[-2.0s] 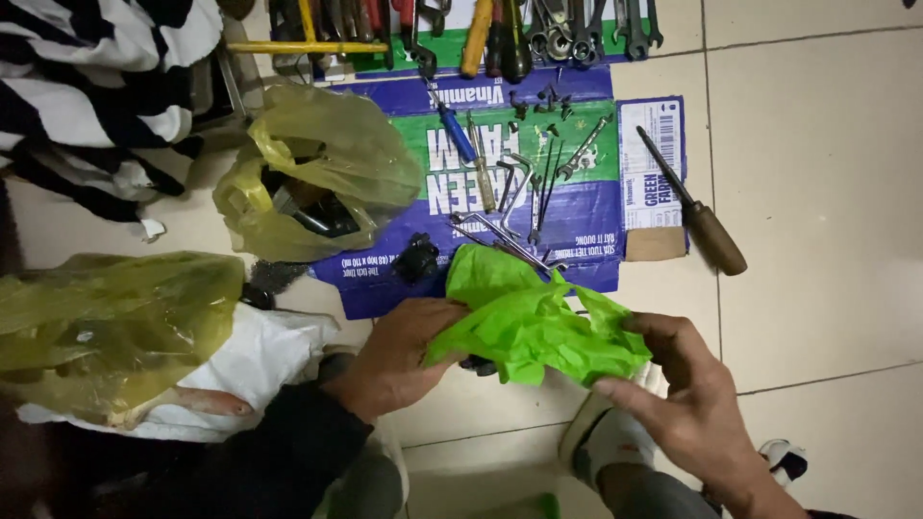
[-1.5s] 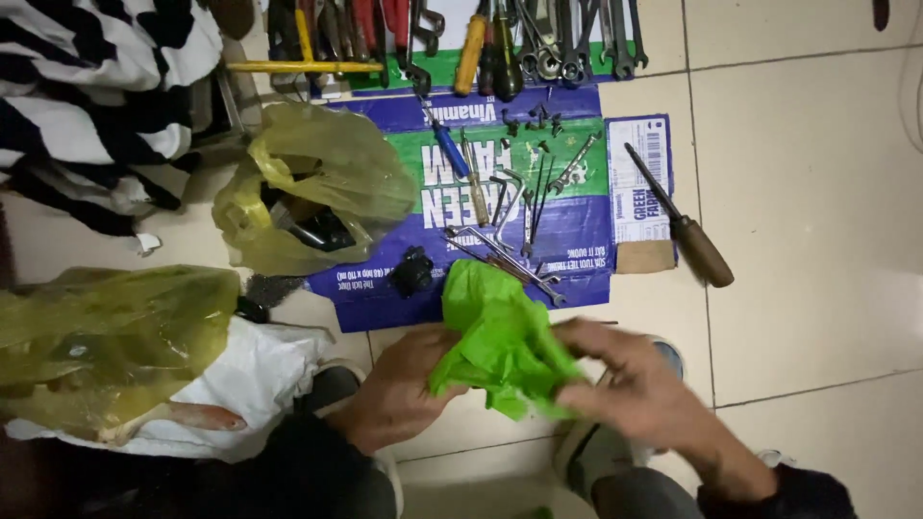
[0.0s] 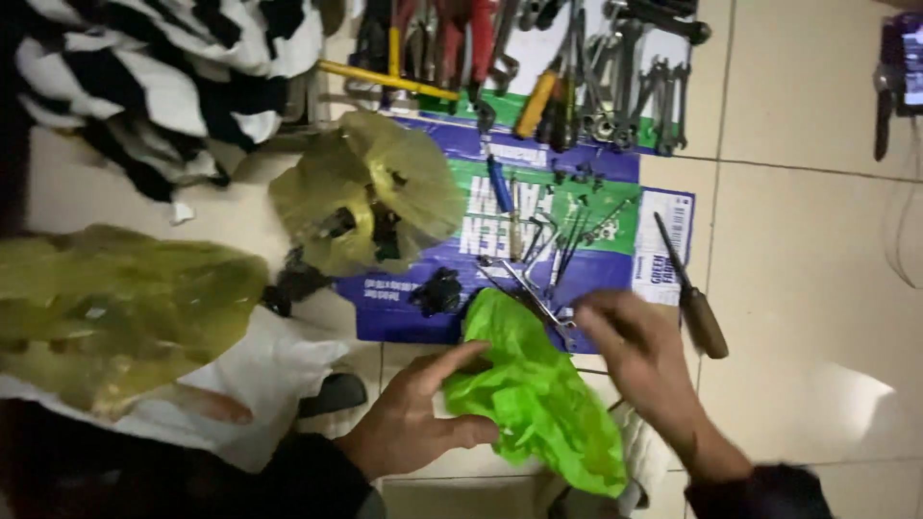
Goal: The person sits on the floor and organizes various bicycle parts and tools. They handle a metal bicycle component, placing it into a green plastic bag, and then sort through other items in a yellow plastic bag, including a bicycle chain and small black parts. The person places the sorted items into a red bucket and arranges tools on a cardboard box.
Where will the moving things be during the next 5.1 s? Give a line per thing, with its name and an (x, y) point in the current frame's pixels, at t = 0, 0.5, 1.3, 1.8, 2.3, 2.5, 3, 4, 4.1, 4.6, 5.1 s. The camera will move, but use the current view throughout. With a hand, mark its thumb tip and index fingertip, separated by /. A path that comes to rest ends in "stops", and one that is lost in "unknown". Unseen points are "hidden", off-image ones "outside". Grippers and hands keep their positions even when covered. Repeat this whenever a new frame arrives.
green plastic bag: (537, 392) (514, 408) stops
handful of small screws and bolts: (577, 176) (577, 176) (588, 188) (607, 192) (537, 266) (502, 287) (485, 313) (476, 308) (477, 301) (478, 311) (479, 313)
left hand: (488, 440)/(486, 350) (462, 424)/(482, 353) (475, 392)/(487, 352) (453, 363)/(473, 343) (475, 252)/(508, 272) (492, 255)/(522, 274) (482, 290)/(506, 306) (477, 283)/(502, 297) (476, 275)/(499, 288) (475, 283)/(494, 296) (479, 298)/(498, 306)
right hand: (581, 325)/(575, 312) (564, 209)/(600, 203) (578, 200)/(584, 194) (605, 193)/(603, 188) (532, 284)/(530, 268) (508, 301)/(511, 277) (544, 213)/(595, 190) (573, 222)/(566, 210) (557, 248)/(550, 238) (573, 227)/(597, 209) (573, 209)/(575, 198)

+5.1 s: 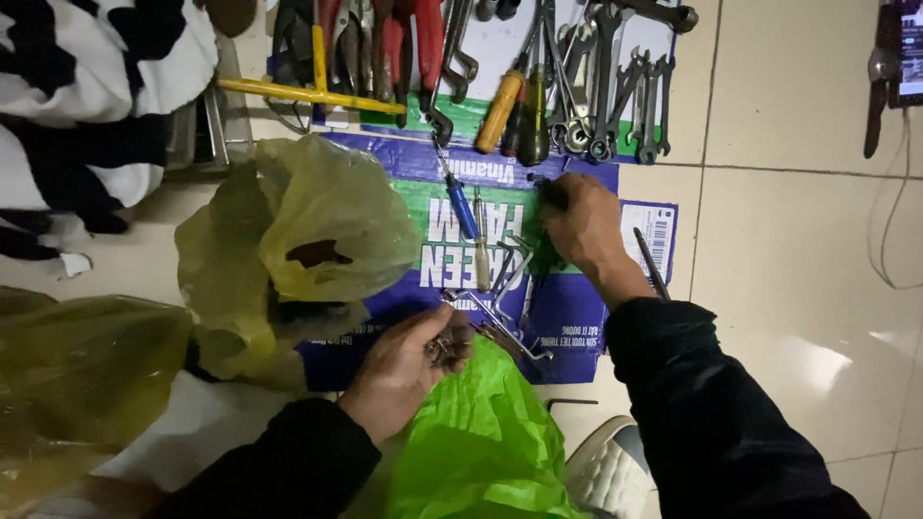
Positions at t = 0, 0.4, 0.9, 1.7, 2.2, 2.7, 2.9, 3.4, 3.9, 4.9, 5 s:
handful of small screws and bolts: (443, 347) (442, 345) (440, 346) (444, 338) (443, 337) (441, 342) (442, 342) (444, 349) (433, 329) (437, 340) (438, 335)
left hand: (445, 318)/(466, 325) (442, 308)/(464, 323) (450, 329)/(467, 320) (451, 300)/(470, 299) (447, 299)/(470, 303) (449, 300)/(470, 311) (451, 299)/(466, 316) (447, 320)/(469, 325) (428, 288)/(456, 298) (432, 294)/(457, 301) (434, 297)/(455, 304)
right hand: (547, 208)/(550, 195) (552, 212)/(562, 197) (574, 217)/(571, 207) (572, 227)/(569, 211) (558, 224)/(559, 217) (530, 250)/(535, 242) (534, 237)/(538, 231) (541, 203)/(550, 194) (536, 202)/(539, 187) (454, 319)/(445, 314) (495, 275)/(490, 274)

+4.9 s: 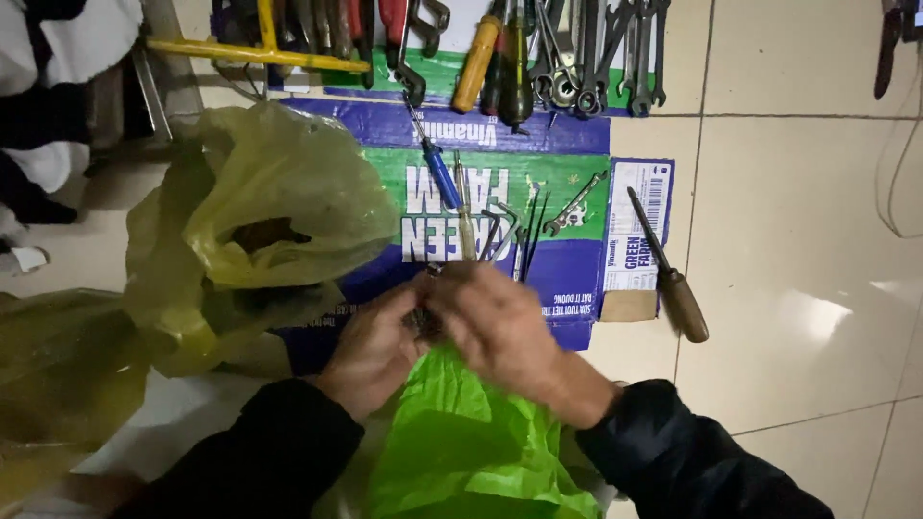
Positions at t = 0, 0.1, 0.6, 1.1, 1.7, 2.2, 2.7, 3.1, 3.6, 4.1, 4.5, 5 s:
green plastic bag: (473, 440) (473, 440) (473, 440) (473, 440) (473, 440) (473, 440) (473, 440) (473, 440) (473, 440) (473, 440) (495, 450) (520, 398)
handful of small screws and bolts: (425, 321) (426, 316) (429, 329) (430, 329) (421, 307) (439, 309) (445, 328) (458, 366) (527, 398) (594, 396) outside hidden
left hand: (418, 274)/(445, 279) (421, 277)/(443, 283) (430, 292)/(451, 302) (431, 295)/(451, 304) (419, 283)/(446, 278) (427, 262)/(462, 268) (443, 288)/(476, 279) (422, 309)/(500, 317) (560, 509)/(564, 358) outside/(417, 406) (435, 420)/(444, 381) (464, 418)/(479, 375)
right hand: (440, 300)/(431, 295) (484, 251)/(479, 251) (558, 127)/(568, 127) (538, 140)/(544, 136) (517, 165)/(532, 153) (440, 321)/(448, 301) (499, 363)/(509, 309) (575, 337)/(505, 308) (537, 316)/(481, 306) (622, 323)/(606, 378) (449, 509)/outside (466, 369)/(470, 356)

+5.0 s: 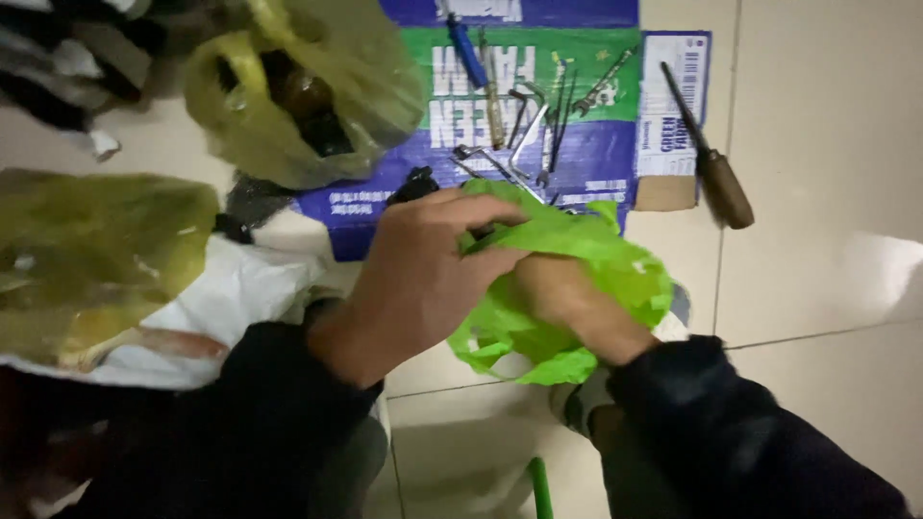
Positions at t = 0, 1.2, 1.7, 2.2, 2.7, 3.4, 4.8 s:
green plastic bag: (562, 281) (481, 346) (470, 356) (485, 326) (496, 334) (607, 254) (588, 335)
left hand: (505, 260)/(517, 218) (372, 372)/(372, 339) (366, 406)/(376, 310) (409, 421)/(414, 287) (478, 340)/(492, 311) (505, 391)/(488, 269) (475, 347)/(499, 319)
right hand: (507, 279)/(511, 270) (581, 385)/(584, 375) (583, 360)/(550, 336) (625, 323)/(594, 296) (546, 379)/(547, 260) (560, 296)/(554, 276) (578, 330)/(569, 294)

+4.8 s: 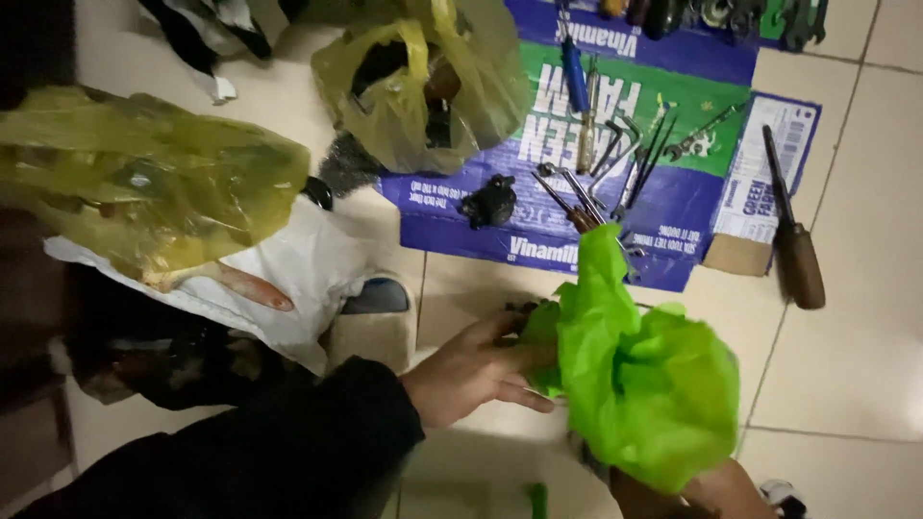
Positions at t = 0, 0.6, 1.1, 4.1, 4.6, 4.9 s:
green plastic bag: (642, 368) (647, 256) (545, 290) outside stops
yellow plastic bag of dark parts: (418, 79) (418, 79) (418, 79) (418, 79) (402, 100) (408, 109)
left hand: (538, 352)/(559, 331) (554, 345)/(548, 283) (515, 336)/(531, 304) outside (385, 158)/(369, 90) (313, 133)/(327, 107)
right hand: (638, 361)/(632, 323) (616, 338)/(614, 291) (578, 319)/(554, 309) (602, 333)/(614, 314) (434, 124)/(434, 51) (483, 43)/(460, 56)

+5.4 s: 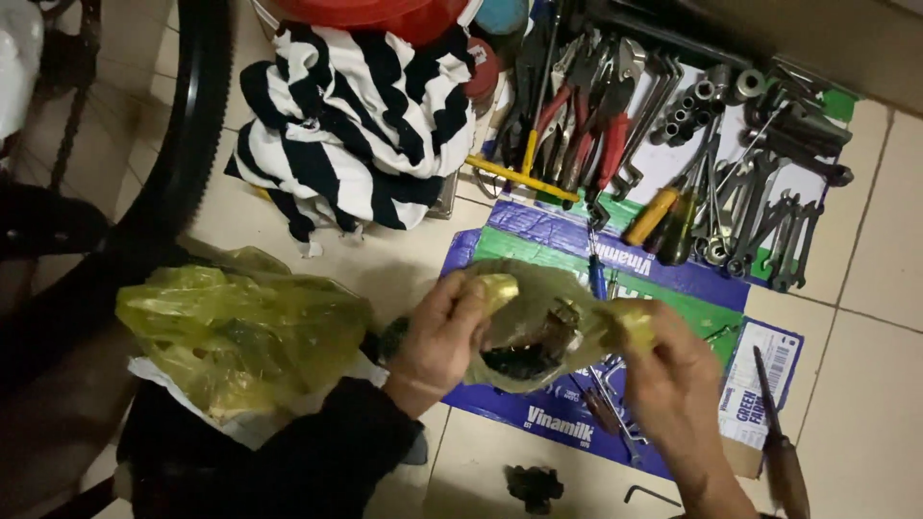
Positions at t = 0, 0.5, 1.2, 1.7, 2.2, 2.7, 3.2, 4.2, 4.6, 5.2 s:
yellow plastic bag of dark parts: (531, 326) (504, 313) (510, 317) (526, 318) (526, 318) (524, 319) (517, 316) (511, 322) stops
left hand: (481, 293)/(491, 305) (529, 349)/(568, 319) (544, 349)/(565, 300) (534, 337)/(546, 320) (529, 389)/(540, 323) (520, 374)/(537, 315) (516, 353)/(530, 321) (497, 396)/(502, 384) (465, 391)/(472, 373) (479, 307)/(486, 318)
right hand: (616, 323)/(600, 318) (542, 362)/(532, 338) (554, 361)/(559, 318) (519, 389)/(518, 369) (519, 380)/(532, 290) (530, 346)/(532, 281) (535, 354)/(532, 303) (584, 287)/(586, 281) (578, 277)/(573, 276) (547, 311)/(541, 303)

